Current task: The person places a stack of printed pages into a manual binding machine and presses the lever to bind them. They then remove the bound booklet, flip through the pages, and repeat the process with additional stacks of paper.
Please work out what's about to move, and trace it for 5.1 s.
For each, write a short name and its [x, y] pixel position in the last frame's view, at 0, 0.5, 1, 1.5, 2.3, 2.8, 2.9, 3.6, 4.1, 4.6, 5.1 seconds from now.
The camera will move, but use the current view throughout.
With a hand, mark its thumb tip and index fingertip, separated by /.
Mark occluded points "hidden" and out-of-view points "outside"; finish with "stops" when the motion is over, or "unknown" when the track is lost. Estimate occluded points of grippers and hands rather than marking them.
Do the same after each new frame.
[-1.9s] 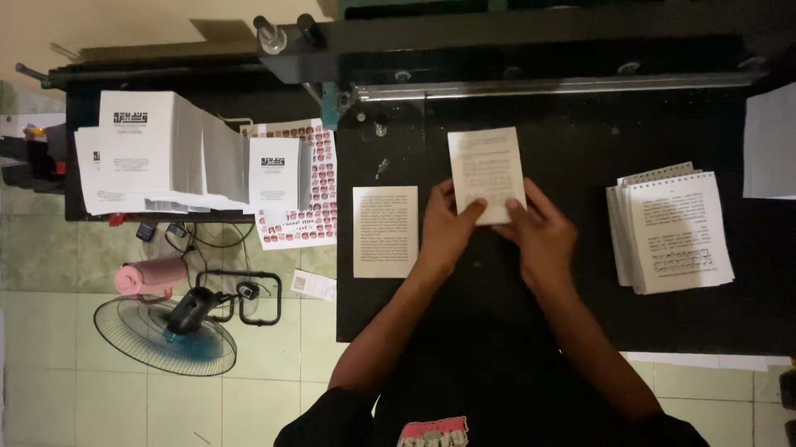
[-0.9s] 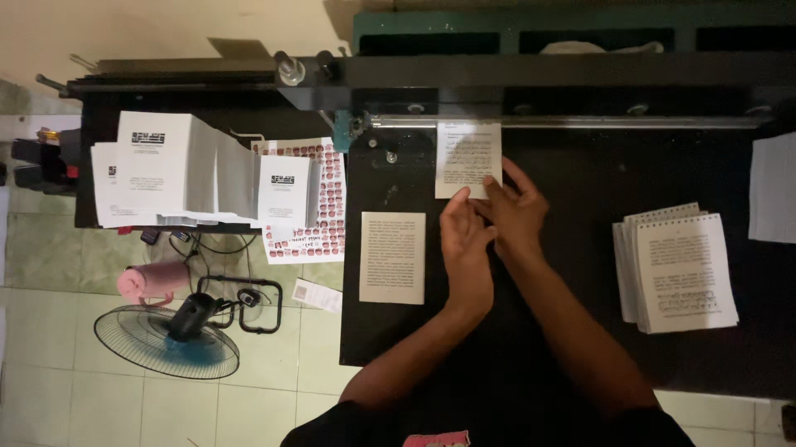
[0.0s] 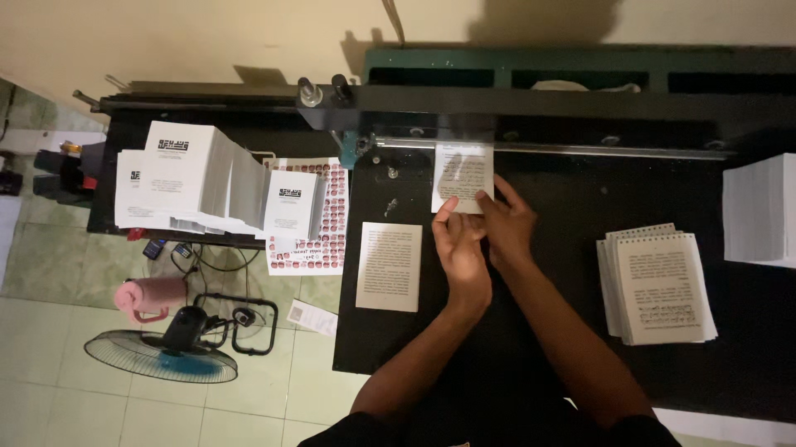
thin bundle of printed pages: [463, 176] [471, 187] [554, 260] [663, 277] [664, 285] stops
thin bundle of printed pages: [388, 267] [388, 267] [388, 267] [393, 260] [416, 268] [481, 280] [483, 282] [472, 242] [465, 186] [465, 175] [464, 174]
left hand: [486, 233]/[459, 201] [471, 254]/[453, 231] [531, 293]/[519, 272] [398, 275]/[394, 259] [393, 285]/[376, 259] [475, 293]/[467, 282] [476, 294]/[467, 286] [474, 279]/[455, 257] [452, 247]/[427, 225] [478, 246]/[461, 204] [480, 242]/[461, 189]
right hand: [477, 199]/[493, 182] [491, 216]/[505, 197] [580, 296]/[591, 281] [572, 301]/[619, 287] [417, 282]/[423, 270] [485, 294]/[489, 285] [483, 292]/[489, 286] [497, 280]/[508, 251] [486, 214]/[497, 195] [487, 196]/[497, 178] [489, 194]/[497, 177]

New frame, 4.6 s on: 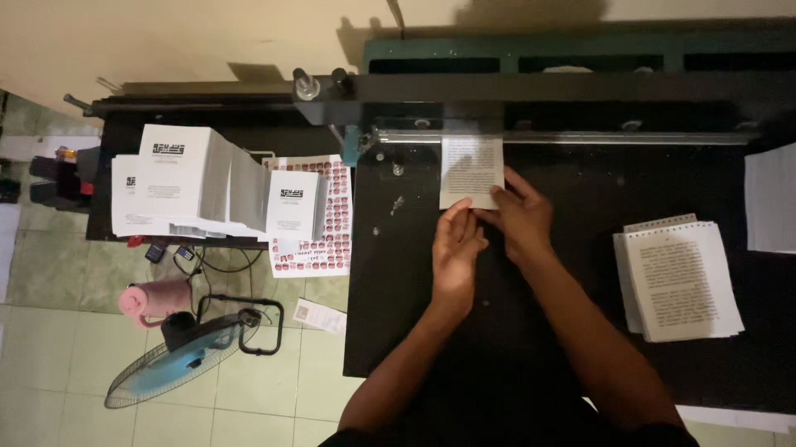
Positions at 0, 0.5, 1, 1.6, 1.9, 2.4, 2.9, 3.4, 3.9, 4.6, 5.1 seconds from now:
thin bundle of printed pages: [471, 171] [473, 171] [473, 176] [598, 274] [697, 280] hidden hidden hidden hidden hidden hidden
thick stack of hole-punched pages: [677, 279] [677, 279] [677, 279] [677, 279] [677, 279] [663, 273] [647, 285] [594, 280] [595, 286] stops
left hand: [490, 247]/[471, 205] [493, 246]/[470, 189] [471, 253]/[444, 218] [551, 297]/[532, 266] [586, 314]/[573, 290] [705, 290]/[671, 250] [683, 307]/[610, 259] [623, 324]/[554, 238] [631, 331]/[558, 239] [614, 323]/[577, 254] [611, 327]/[580, 265]
right hand: [497, 194]/[505, 174] [498, 192]/[505, 173] [497, 201]/[505, 182] [630, 319]/[646, 299] [638, 336]/[677, 306] [696, 271]/[710, 271] [677, 296]/[690, 270] [606, 323]/[643, 240] [630, 339]/[650, 245] [644, 288]/[636, 252] [669, 272]/[635, 246]

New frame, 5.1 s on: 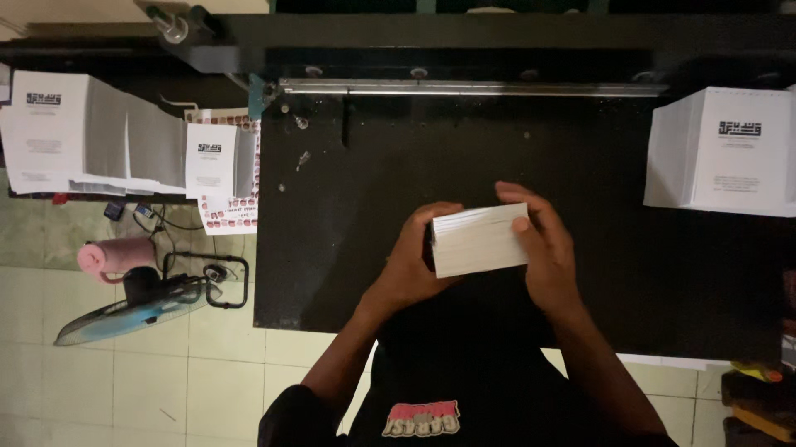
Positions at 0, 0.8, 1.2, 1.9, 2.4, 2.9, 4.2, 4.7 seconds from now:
thick stack of hole-punched pages: [481, 240] [500, 238] [490, 238] [488, 251] [483, 210] [479, 253] [463, 249] [461, 250]
left hand: [473, 280]/[452, 220] [455, 273]/[435, 204] [469, 275]/[437, 206] [467, 284]/[433, 227] [463, 246]/[427, 200] [451, 279]/[425, 225] [428, 275]/[413, 229] [431, 279]/[414, 232]
right hand: [520, 226]/[505, 200] [511, 279]/[534, 224] [491, 271]/[536, 199] [487, 274]/[540, 229] [488, 245]/[538, 201] [488, 279]/[531, 225] [455, 314]/[476, 270] [448, 289]/[451, 239]

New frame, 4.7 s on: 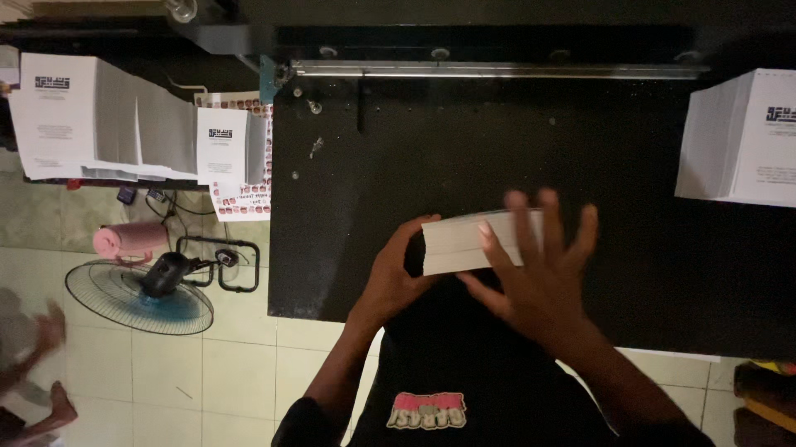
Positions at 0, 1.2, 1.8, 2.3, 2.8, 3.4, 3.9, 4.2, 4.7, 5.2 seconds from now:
thick stack of hole-punched pages: [483, 242] [486, 240] [484, 236] [504, 241] [498, 241] [514, 231] [569, 237] [576, 271] outside outside
left hand: [450, 272]/[434, 223] [474, 268]/[459, 223] [466, 266]/[452, 222] [472, 288]/[440, 210] [464, 269]/[455, 219] [471, 263]/[464, 224] [520, 313]/[545, 258] [601, 268]/[565, 223] outside/[740, 107] outside
right hand: [468, 283]/[476, 232] [447, 307]/[475, 261] [460, 313]/[451, 234] [529, 284]/[546, 221] [515, 267]/[531, 217] [534, 272]/[562, 246] [570, 263]/[573, 243] [571, 299]/[576, 270] outside outside

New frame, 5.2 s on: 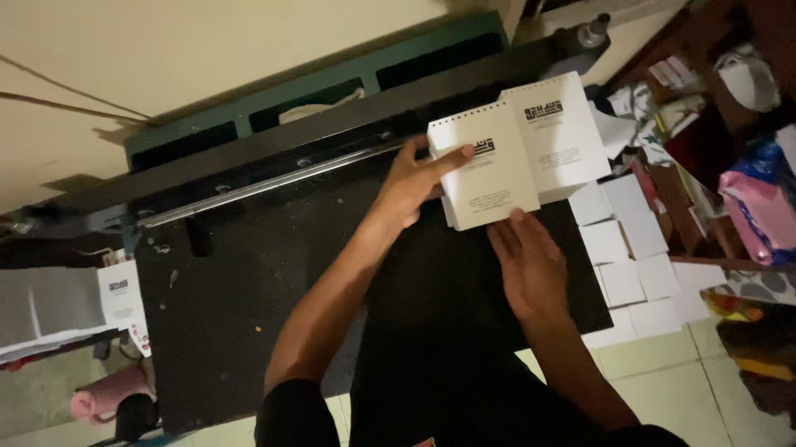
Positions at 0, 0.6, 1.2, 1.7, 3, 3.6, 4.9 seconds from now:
thick stack of hole-punched pages: [484, 164] [486, 165] [445, 225] [367, 292] [361, 285] [361, 285] [357, 292]
left hand: [479, 154]/[440, 148] [484, 150]/[441, 147] [427, 221]/[406, 194] [369, 283]/[331, 279] [452, 205]/[429, 178] [436, 154]/[421, 134] [357, 303]/[320, 292]
right hand: [518, 216]/[510, 207] [521, 212]/[508, 205] [484, 282]/[498, 272] [435, 310]/[440, 287] [469, 282]/[461, 274] [491, 236]/[489, 235] [368, 302]/[385, 273]

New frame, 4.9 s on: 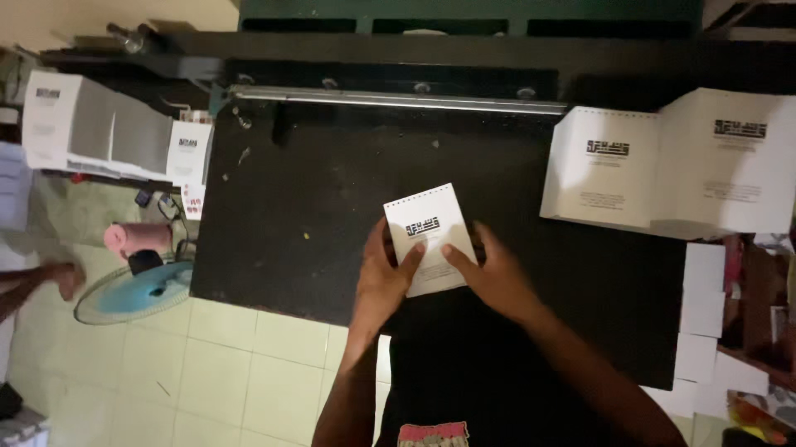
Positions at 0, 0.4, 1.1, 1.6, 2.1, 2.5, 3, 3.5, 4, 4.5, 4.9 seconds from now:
thick stack of hole-punched pages: [432, 240] [421, 245] [467, 259] [478, 260] [477, 259] [582, 219] [667, 157] [650, 156] [640, 157] [649, 156] [658, 156]
left hand: [432, 250]/[391, 224] [419, 255]/[384, 231] [459, 294]/[430, 234] [478, 297]/[421, 227] [458, 289]/[431, 235] [564, 233]/[539, 182] [651, 156]/[629, 153] [635, 159]/[592, 136] [631, 153]/[603, 151] [642, 153]/[621, 155] [634, 102]/[636, 158]
right hand: [442, 254]/[462, 233] [435, 248]/[443, 245] [476, 298]/[498, 235] [478, 292]/[510, 230] [488, 287]/[504, 239] [580, 251]/[623, 224] [701, 147]/[703, 144] [782, 139]/[780, 117] [750, 166]/outside [744, 169]/outside outside/[781, 158]

